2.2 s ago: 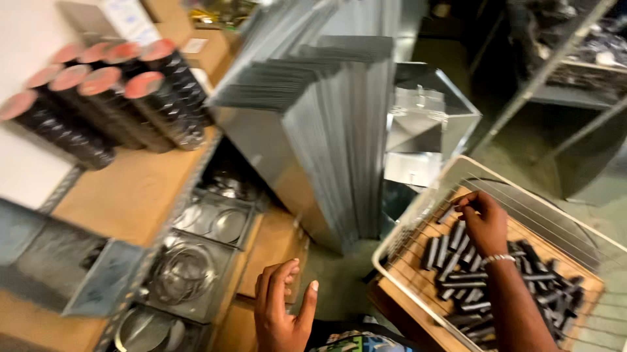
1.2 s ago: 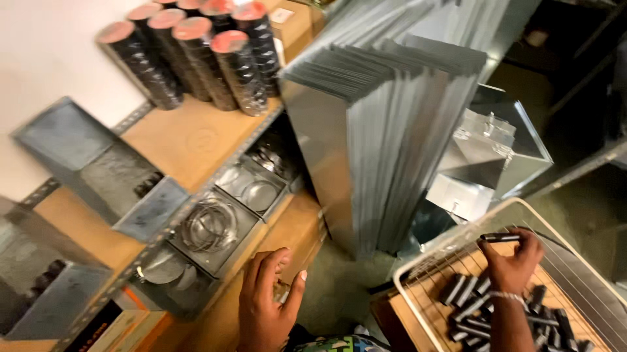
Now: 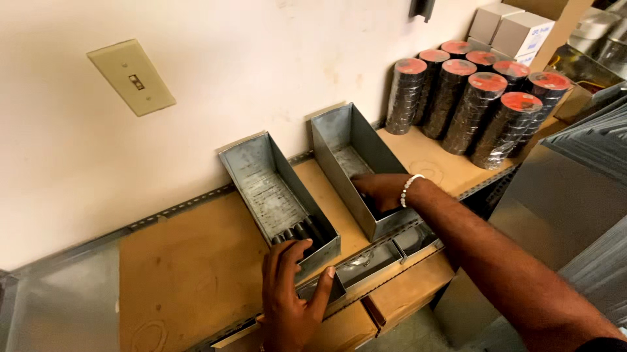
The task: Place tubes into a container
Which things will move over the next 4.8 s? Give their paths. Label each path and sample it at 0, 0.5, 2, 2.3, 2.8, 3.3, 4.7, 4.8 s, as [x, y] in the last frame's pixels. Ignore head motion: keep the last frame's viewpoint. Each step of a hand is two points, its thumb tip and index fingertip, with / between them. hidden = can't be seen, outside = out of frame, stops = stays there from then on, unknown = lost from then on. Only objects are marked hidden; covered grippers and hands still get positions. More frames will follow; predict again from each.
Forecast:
short black metal tube: hidden hidden outside outside [304, 213] hidden hidden hidden
left hand: [329, 269]/[312, 243] [384, 272]/[375, 248] outside/[550, 334] [475, 331]/[462, 307] [318, 313]/[309, 295] [301, 307]/[291, 289] outside outside
right hand: [372, 210]/[344, 194] [410, 204]/[390, 192] outside outside [311, 249]/[291, 184] [313, 230]/[307, 232] outside outside

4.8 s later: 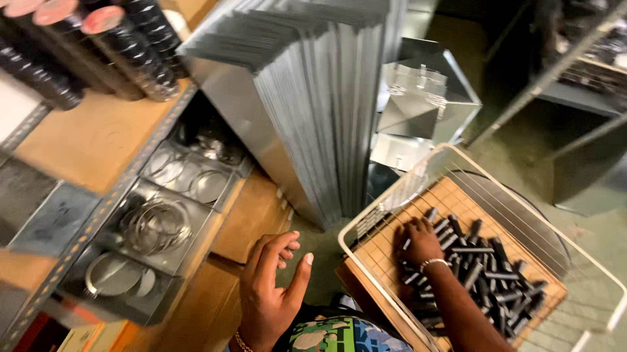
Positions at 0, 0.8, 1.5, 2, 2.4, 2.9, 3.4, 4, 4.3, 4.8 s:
short black metal tube: [404, 242] [158, 230] outside hidden hidden hidden hidden hidden hidden hidden
short black metal tube: hidden hidden hidden hidden hidden hidden [423, 224] [364, 198] [73, 259] outside
left hand: [305, 257]/[299, 238] [93, 319]/[75, 309] outside outside [105, 330]/[101, 317] [283, 273]/[283, 264] [303, 268]/[299, 258] [168, 276]/[161, 268] outside/[27, 343] outside
right hand: [399, 252]/[403, 222] [183, 270]/[159, 219] [26, 291]/outside outside [184, 220]/[152, 231] [440, 239]/[433, 228] [411, 238]/[426, 206] [358, 216]/[367, 182] [96, 304]/[61, 240] outside

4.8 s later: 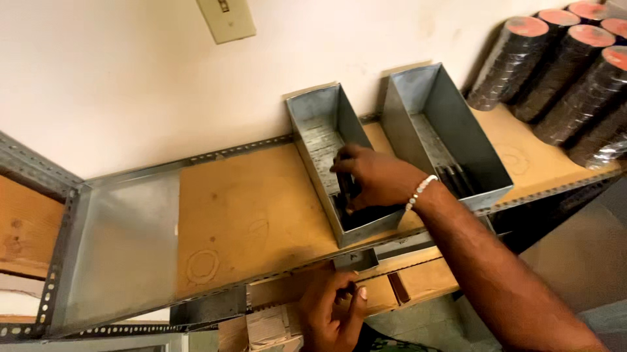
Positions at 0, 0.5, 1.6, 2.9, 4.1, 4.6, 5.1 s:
short black metal tube: [346, 184] [333, 197] hidden hidden hidden hidden hidden
short black metal tube: hidden hidden hidden outside [351, 193] [347, 201] [344, 200]
left hand: [360, 290]/[359, 281] [360, 282]/[357, 272] [486, 307]/[484, 301] outside [367, 290]/[361, 280] [363, 279]/[359, 268] [374, 275]/[369, 264]
right hand: [355, 214]/[332, 170] [331, 196]/[335, 195] outside outside [362, 215]/[337, 180] [353, 224]/[335, 194] [355, 217]/[334, 191]

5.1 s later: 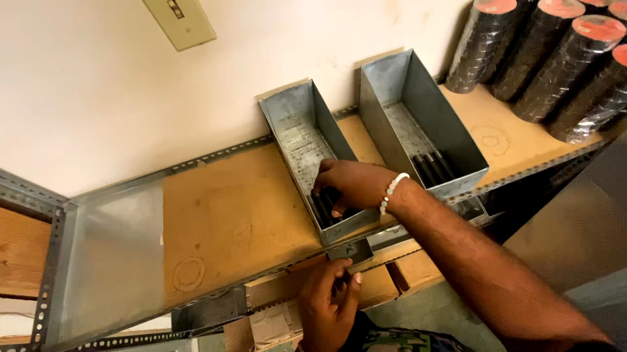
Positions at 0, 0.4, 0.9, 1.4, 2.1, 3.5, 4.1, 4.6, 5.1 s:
short black metal tube: [326, 201] [341, 199] hidden hidden hidden hidden hidden hidden hidden
left hand: [356, 276]/[351, 265] [382, 276]/[378, 267] [543, 322]/[541, 307] outside outside [395, 261]/[387, 251] [453, 274]/[450, 260] [392, 115]/[392, 100] [380, 129]/[381, 131]
right hand: [339, 217]/[317, 192] [390, 207]/[371, 194] outside outside outside [435, 147]/[427, 148] outside outside outside

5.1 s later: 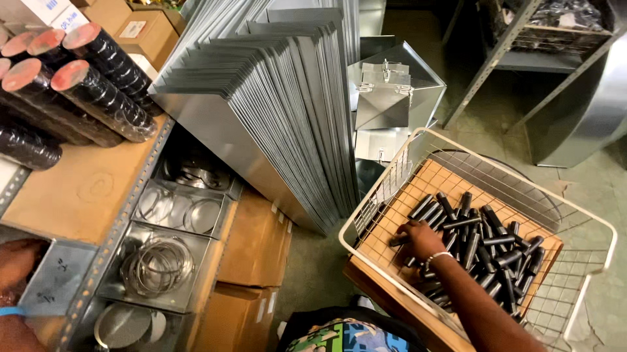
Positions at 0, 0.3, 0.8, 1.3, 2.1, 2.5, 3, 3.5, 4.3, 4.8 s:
short black metal tube: [399, 240] [398, 236] [365, 232] [139, 322] [51, 260] [49, 278] outside hidden hidden hidden
short black metal tube: hidden hidden hidden hidden hidden hidden hidden hidden [410, 207] [416, 188]
left hand: [48, 241]/[57, 239] [53, 252]/[51, 230] [315, 281]/[280, 235] outside/[66, 330] outside outside outside [214, 300]/[190, 257] [345, 262]/[324, 224] [289, 272]/[265, 244]
right hand: [407, 245]/[398, 233] [404, 238]/[397, 232] [383, 230]/[384, 211] [194, 295]/[188, 268] [64, 250]/[63, 242] [61, 267]/[66, 269] outside [390, 217]/[370, 203] [402, 215]/[412, 187] [403, 199]/[418, 179]

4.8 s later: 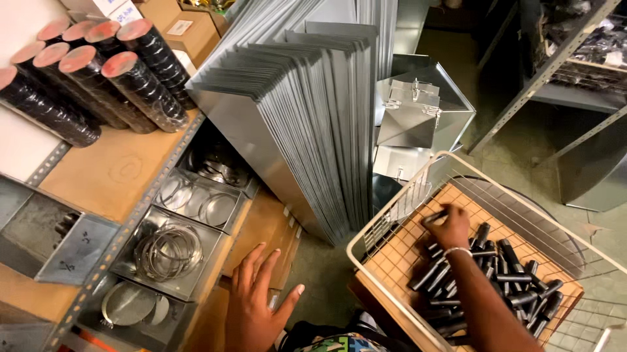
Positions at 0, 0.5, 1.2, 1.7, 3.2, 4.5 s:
short black metal tube: [436, 216] [236, 236] [69, 222] [90, 242] hidden hidden
short black metal tube: hidden hidden hidden hidden [434, 235] outside
left hand: [299, 286]/[279, 254] [188, 290]/[173, 265] outside [24, 348]/[12, 342] [344, 268]/[334, 242] outside
right hand: [421, 226]/[439, 208] [235, 271]/[232, 230] [110, 228]/[60, 227] [110, 241]/[92, 243] [424, 245]/[438, 219] outside

